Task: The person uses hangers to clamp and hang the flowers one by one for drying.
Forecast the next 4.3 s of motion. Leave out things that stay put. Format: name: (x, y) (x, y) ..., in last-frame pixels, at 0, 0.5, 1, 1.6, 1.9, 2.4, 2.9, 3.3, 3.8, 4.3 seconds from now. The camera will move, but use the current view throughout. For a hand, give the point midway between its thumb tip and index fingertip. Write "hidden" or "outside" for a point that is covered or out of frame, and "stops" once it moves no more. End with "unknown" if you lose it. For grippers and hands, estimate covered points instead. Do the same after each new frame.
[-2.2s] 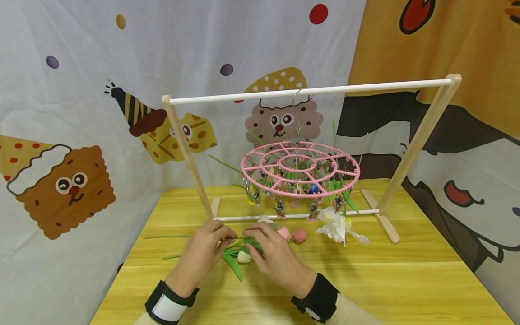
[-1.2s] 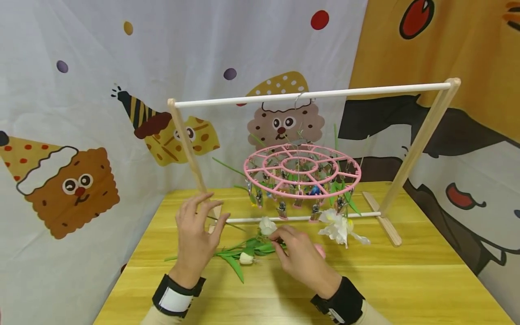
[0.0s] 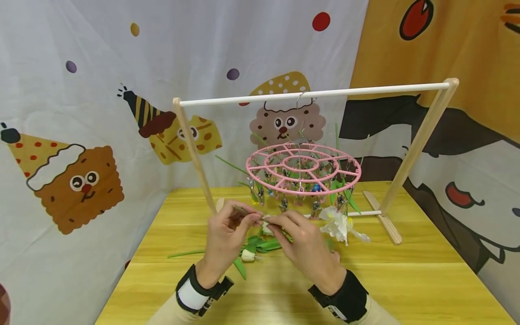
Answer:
pink rose: (278, 225) (297, 257) (276, 235) (267, 215) (269, 211) (273, 209) (278, 205) stops
left hand: (258, 215) (253, 198) (263, 191) (270, 197) (265, 198) (266, 199) (267, 200) stops
right hand: (271, 228) (280, 217) (283, 208) (293, 206) (294, 206) (297, 205) (299, 206) (299, 205) (297, 207) (294, 209)

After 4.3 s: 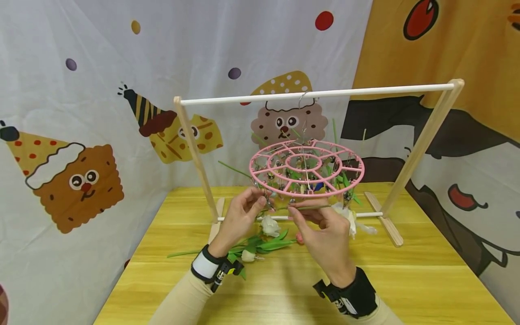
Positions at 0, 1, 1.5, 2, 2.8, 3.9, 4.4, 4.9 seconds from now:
pink rose: (279, 209) (273, 187) (273, 187) (273, 187) (273, 187) (273, 187) (273, 187) hidden
pink tulip: (271, 245) (271, 245) (271, 245) (271, 245) (278, 246) (268, 233) (278, 243) (282, 237)
left hand: (271, 198) (264, 191) (257, 184) (250, 187) (249, 225) (235, 215) (271, 213) (275, 202)
right hand: (295, 210) (286, 241) (272, 252) (255, 253) (240, 258) (252, 234) (265, 232) (282, 223)

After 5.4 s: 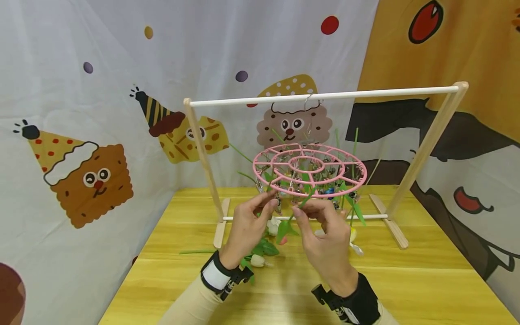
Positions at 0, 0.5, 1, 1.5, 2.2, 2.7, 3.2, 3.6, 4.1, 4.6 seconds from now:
left hand: (280, 197) (284, 202) (280, 201) (274, 199) (273, 201) (276, 201) (278, 200) (279, 202) (271, 198) (263, 191)
right hand: (299, 210) (310, 209) (312, 208) (310, 205) (309, 205) (307, 207) (305, 207) (302, 210) (297, 223) (286, 243)

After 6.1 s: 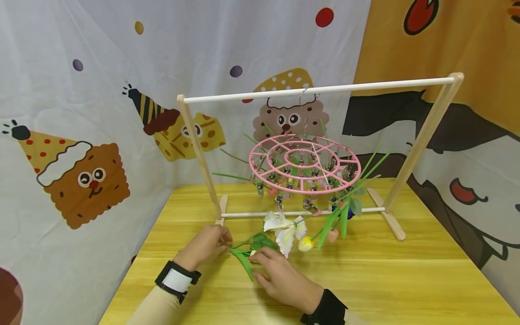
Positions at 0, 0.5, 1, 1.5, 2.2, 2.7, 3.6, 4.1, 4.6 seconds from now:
white tulip: (233, 252) (232, 253) (235, 241) (245, 236) (250, 227) (262, 225) (264, 212) (269, 210) (271, 209)
left hand: (233, 249) (228, 254) (231, 240) (242, 237) (229, 195) (251, 195) (270, 189) stops
right hand: (253, 270) (246, 269) (241, 258) (247, 239) (254, 240) (258, 235) (272, 215) (280, 210) (282, 210)

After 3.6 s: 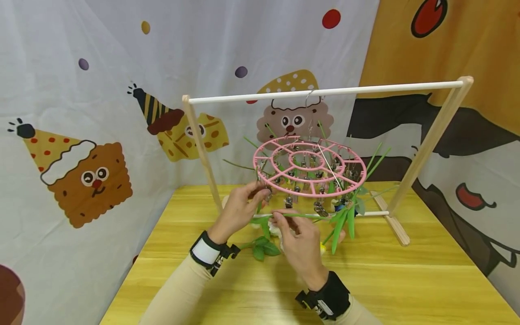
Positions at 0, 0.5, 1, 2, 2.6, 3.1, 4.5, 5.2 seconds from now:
white tulip: (271, 215) (275, 213) (277, 212) (280, 207) (279, 209) (272, 210) (263, 200) (263, 200)
white rose: (261, 242) (261, 242) (261, 242) (261, 242) (261, 242) (261, 242) (259, 246) (253, 259)
left hand: (274, 191) (274, 194) (273, 194) (276, 195) (276, 195) (274, 193) (243, 247) (239, 260)
right hand: (276, 217) (285, 213) (287, 212) (286, 211) (286, 212) (288, 219) (263, 251) (248, 258)

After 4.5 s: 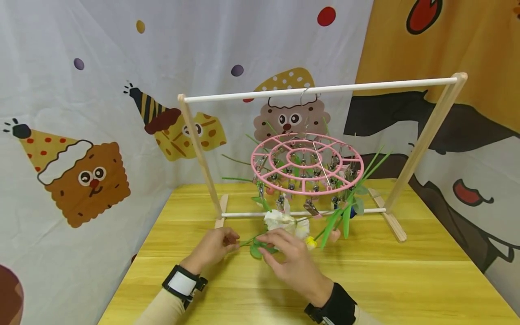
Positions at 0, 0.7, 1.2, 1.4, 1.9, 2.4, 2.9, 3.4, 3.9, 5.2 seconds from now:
white rose: (254, 243) (252, 255) (255, 259) (256, 260) (260, 258) (259, 253) (260, 247) (267, 235) (277, 230) (279, 222)
left hand: (241, 245) (237, 258) (245, 262) (247, 260) (251, 249) (247, 231) (264, 217) (274, 210) (279, 207) (283, 203)
right hand: (260, 249) (245, 256) (248, 261) (250, 261) (253, 257) (254, 249) (264, 240) (276, 234) (290, 225) (293, 218)

